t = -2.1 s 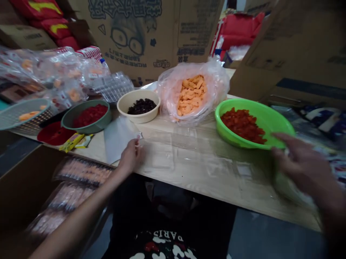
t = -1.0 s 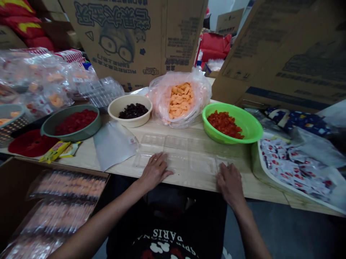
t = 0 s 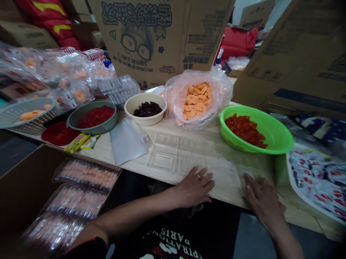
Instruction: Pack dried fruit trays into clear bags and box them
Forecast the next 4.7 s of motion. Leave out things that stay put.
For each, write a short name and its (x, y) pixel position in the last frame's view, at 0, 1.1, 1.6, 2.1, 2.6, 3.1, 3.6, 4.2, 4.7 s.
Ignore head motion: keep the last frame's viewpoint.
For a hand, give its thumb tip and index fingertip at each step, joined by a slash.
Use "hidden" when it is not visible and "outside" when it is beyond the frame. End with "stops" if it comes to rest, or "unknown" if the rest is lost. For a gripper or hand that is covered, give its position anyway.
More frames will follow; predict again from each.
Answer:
handful of dark dried fruit: hidden hidden (152, 111) (155, 121) (160, 135) (163, 138) (161, 141) (160, 135) (195, 140)
left hand: (210, 202)/(215, 184) (183, 151)/(187, 142) (156, 115)/(157, 112) unknown

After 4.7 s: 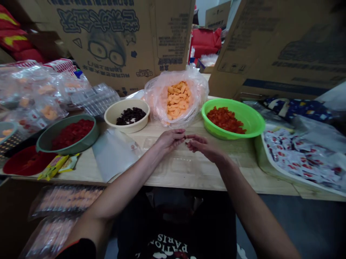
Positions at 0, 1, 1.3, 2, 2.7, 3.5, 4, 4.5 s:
handful of dark dried fruit: (183, 138) (212, 145) stops
handful of red dried fruit: hidden hidden hidden hidden hidden (216, 123) (215, 122) (223, 111)
right hand: (191, 140)/(188, 139) (244, 148)/(240, 147) (245, 148)/(244, 147) (247, 152)/(245, 150) (247, 164)/(238, 154) (215, 127)/(215, 123) (215, 129)/(211, 127) (221, 106)/(216, 110)

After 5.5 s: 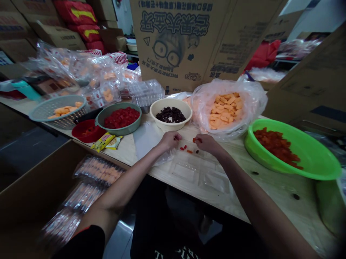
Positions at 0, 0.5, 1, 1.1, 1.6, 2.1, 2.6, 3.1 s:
handful of red dried fruit: (196, 140) (194, 146) (200, 145) (203, 144) (215, 152) (217, 150) (212, 153) (218, 156)
left hand: (176, 142)/(182, 140) (183, 145)/(184, 145) (185, 139)/(190, 138) (189, 139)/(193, 139) (193, 148)/(196, 149) (195, 143)/(198, 143) (195, 145)/(198, 147) (209, 150)/(205, 151)
right hand: (198, 141)/(194, 143) (196, 146)/(194, 146) (202, 145)/(198, 148) (204, 143)/(200, 146) (214, 151)/(206, 150) (215, 149)/(210, 148) (213, 148)/(210, 151) (225, 151)/(219, 151)

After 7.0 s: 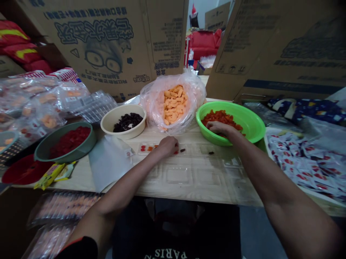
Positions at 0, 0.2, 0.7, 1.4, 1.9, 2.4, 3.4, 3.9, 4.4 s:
handful of red dried fruit: (210, 125) (221, 122) (203, 133) (187, 151) (194, 153) (194, 152) (199, 150) (213, 152) (203, 148)
left hand: (176, 148)/(177, 149) (175, 149)/(177, 150) (173, 149)/(176, 145) (175, 148)/(176, 148) (176, 140)/(177, 142) (180, 148)/(181, 149) (197, 152)/(194, 151) (192, 149)/(194, 148) (194, 146)/(192, 146)
right hand: (211, 132)/(207, 130) (215, 122)/(214, 120) (205, 129)/(205, 126) (186, 148)/(185, 145) (193, 149)/(193, 147) (194, 147)/(192, 146) (200, 155)/(196, 150) (214, 149)/(211, 149) (202, 142)/(201, 145)

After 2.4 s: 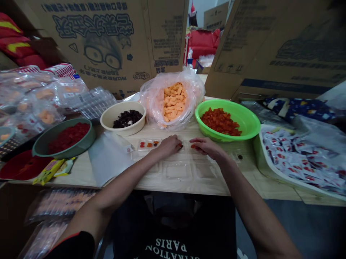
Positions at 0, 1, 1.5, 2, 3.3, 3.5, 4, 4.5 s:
handful of red dried fruit: (194, 146) (197, 145) (210, 146) (200, 143) (209, 143) stops
left hand: (179, 145)/(181, 145) (196, 148)/(193, 147) (191, 145)/(193, 144) (193, 143)/(191, 142) (204, 150)/(208, 149) (194, 138)/(198, 138) (202, 145)/(205, 145) (234, 194)/(236, 181)
right hand: (193, 143)/(191, 142) (198, 151)/(194, 146) (212, 145)/(209, 145) (201, 138)/(200, 141) (226, 158)/(217, 156) (236, 154)/(229, 152) (234, 155)/(227, 151) (241, 151)/(235, 149)

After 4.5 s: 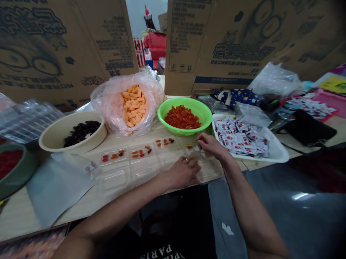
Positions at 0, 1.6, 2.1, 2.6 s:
left hand: (199, 182)/(200, 169) (188, 147)/(188, 149) (190, 150)/(195, 151) (191, 151)/(194, 152)
right hand: (200, 141)/(196, 141) (182, 129)/(180, 125) (204, 133)/(200, 135) (208, 128)/(201, 129)

